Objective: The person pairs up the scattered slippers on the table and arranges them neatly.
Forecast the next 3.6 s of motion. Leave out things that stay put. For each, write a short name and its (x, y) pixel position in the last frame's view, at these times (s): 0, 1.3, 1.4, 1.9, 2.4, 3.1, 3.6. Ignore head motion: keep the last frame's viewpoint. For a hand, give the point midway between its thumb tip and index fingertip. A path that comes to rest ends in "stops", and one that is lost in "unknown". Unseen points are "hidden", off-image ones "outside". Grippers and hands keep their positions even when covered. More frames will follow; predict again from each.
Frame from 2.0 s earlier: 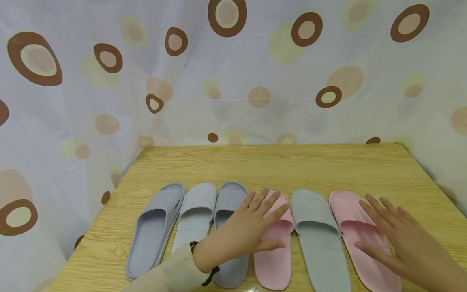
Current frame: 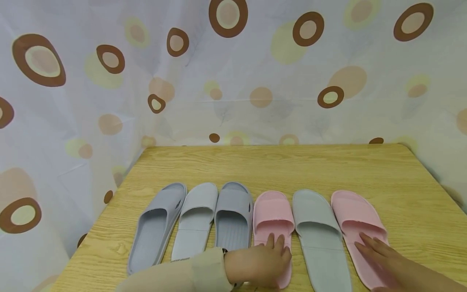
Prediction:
pink slipper: (273, 237) (273, 218) (274, 215) (275, 206) (276, 200) (277, 192) hidden
pink slipper: (366, 238) (360, 220) (360, 217) (361, 209) (360, 203) (359, 191) (359, 182)
left hand: (288, 261) (290, 239) (290, 234) (290, 225) (283, 228) (282, 215) unknown
right hand: (360, 262) (359, 243) (359, 240) (359, 229) (358, 222) (357, 208) (358, 201)

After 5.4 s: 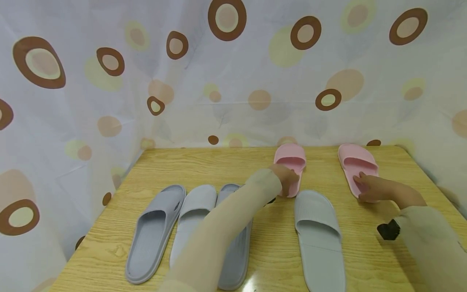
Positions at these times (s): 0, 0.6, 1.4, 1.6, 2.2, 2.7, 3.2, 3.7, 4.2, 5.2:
pink slipper: (290, 169) (295, 166) (306, 163) (308, 165) (313, 167) (317, 168) (321, 168) stops
light gray slipper: (320, 238) (320, 238) (322, 237) (323, 239) (328, 240) stops
left hand: (292, 186) (298, 181) (310, 183) (314, 185) (322, 188) (326, 189) (330, 188) (333, 185) (329, 183) (282, 173)

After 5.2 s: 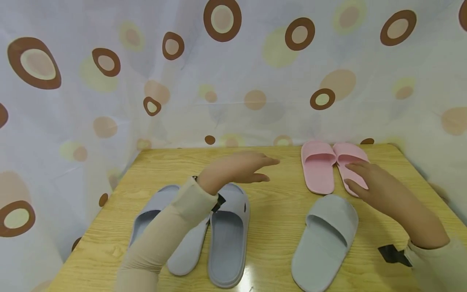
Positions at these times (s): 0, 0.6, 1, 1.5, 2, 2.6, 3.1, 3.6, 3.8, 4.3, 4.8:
light gray slipper: (325, 238) (325, 238) (325, 238) (325, 238) (325, 238) (321, 239) (313, 238) (303, 236) (299, 235) (293, 229) (289, 219)
light gray slipper: (192, 234) (192, 234) (192, 234) (192, 234) (191, 226) (192, 225) (192, 225) (192, 222) (193, 220) (194, 216) (195, 212)
left hand: (277, 171) (221, 207) (199, 238) (195, 253) (195, 252) (195, 252) (197, 250) (197, 247) (198, 245) (199, 240) (199, 236)
right hand: (346, 173) (319, 220) (308, 247) (307, 259) (308, 260) (306, 264) (300, 265) (293, 263) (291, 261) (287, 255) (287, 249)

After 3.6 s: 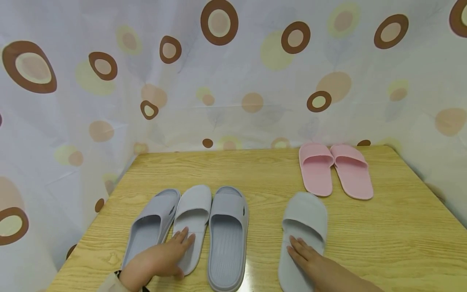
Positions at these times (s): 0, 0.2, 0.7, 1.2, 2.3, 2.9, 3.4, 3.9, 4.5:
light gray slipper: (303, 238) (299, 237) (293, 231) (288, 222) (288, 201) (288, 193) (286, 185) (287, 179) (286, 175)
light gray slipper: (190, 226) (192, 225) (193, 220) (194, 216) (196, 206) (198, 200) (201, 195) (203, 191) (206, 187)
left hand: (196, 251) (196, 249) (197, 245) (198, 240) (201, 228) (203, 221) (205, 216) (207, 212) (208, 206)
right hand: (293, 267) (291, 264) (287, 258) (287, 252) (290, 230) (290, 220) (290, 211) (290, 201) (290, 196)

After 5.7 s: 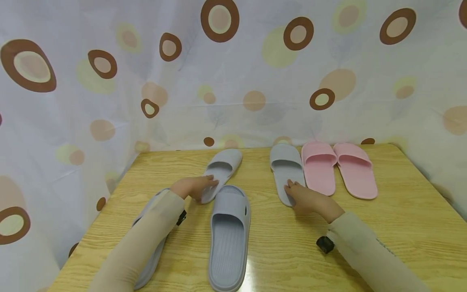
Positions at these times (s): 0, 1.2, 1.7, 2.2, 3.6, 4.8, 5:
light gray slipper: (218, 174) (231, 167) stops
thick-soled blue-gray slipper: (230, 234) (230, 234) (230, 234) (230, 234) (207, 243) stops
left hand: (216, 190) (224, 181) (227, 181) (226, 182) (227, 180) (230, 179) (232, 178)
right hand: (293, 195) (293, 195) (289, 195) (250, 208) (229, 216) (289, 190) (289, 190)

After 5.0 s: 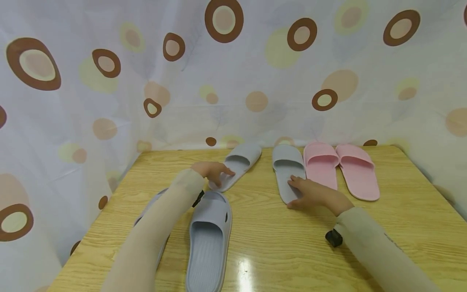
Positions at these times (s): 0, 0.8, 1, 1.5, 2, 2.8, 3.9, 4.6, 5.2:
light gray slipper: (236, 166) (245, 167) (248, 168) (253, 169) (256, 170) stops
left hand: (234, 179) (246, 181) (251, 184) (259, 189) (267, 192) (270, 193) (221, 188) (170, 232) (164, 249)
right hand: (291, 191) (291, 190) (292, 189) (292, 189) (293, 189) (296, 190) (255, 197) (208, 258) (199, 272)

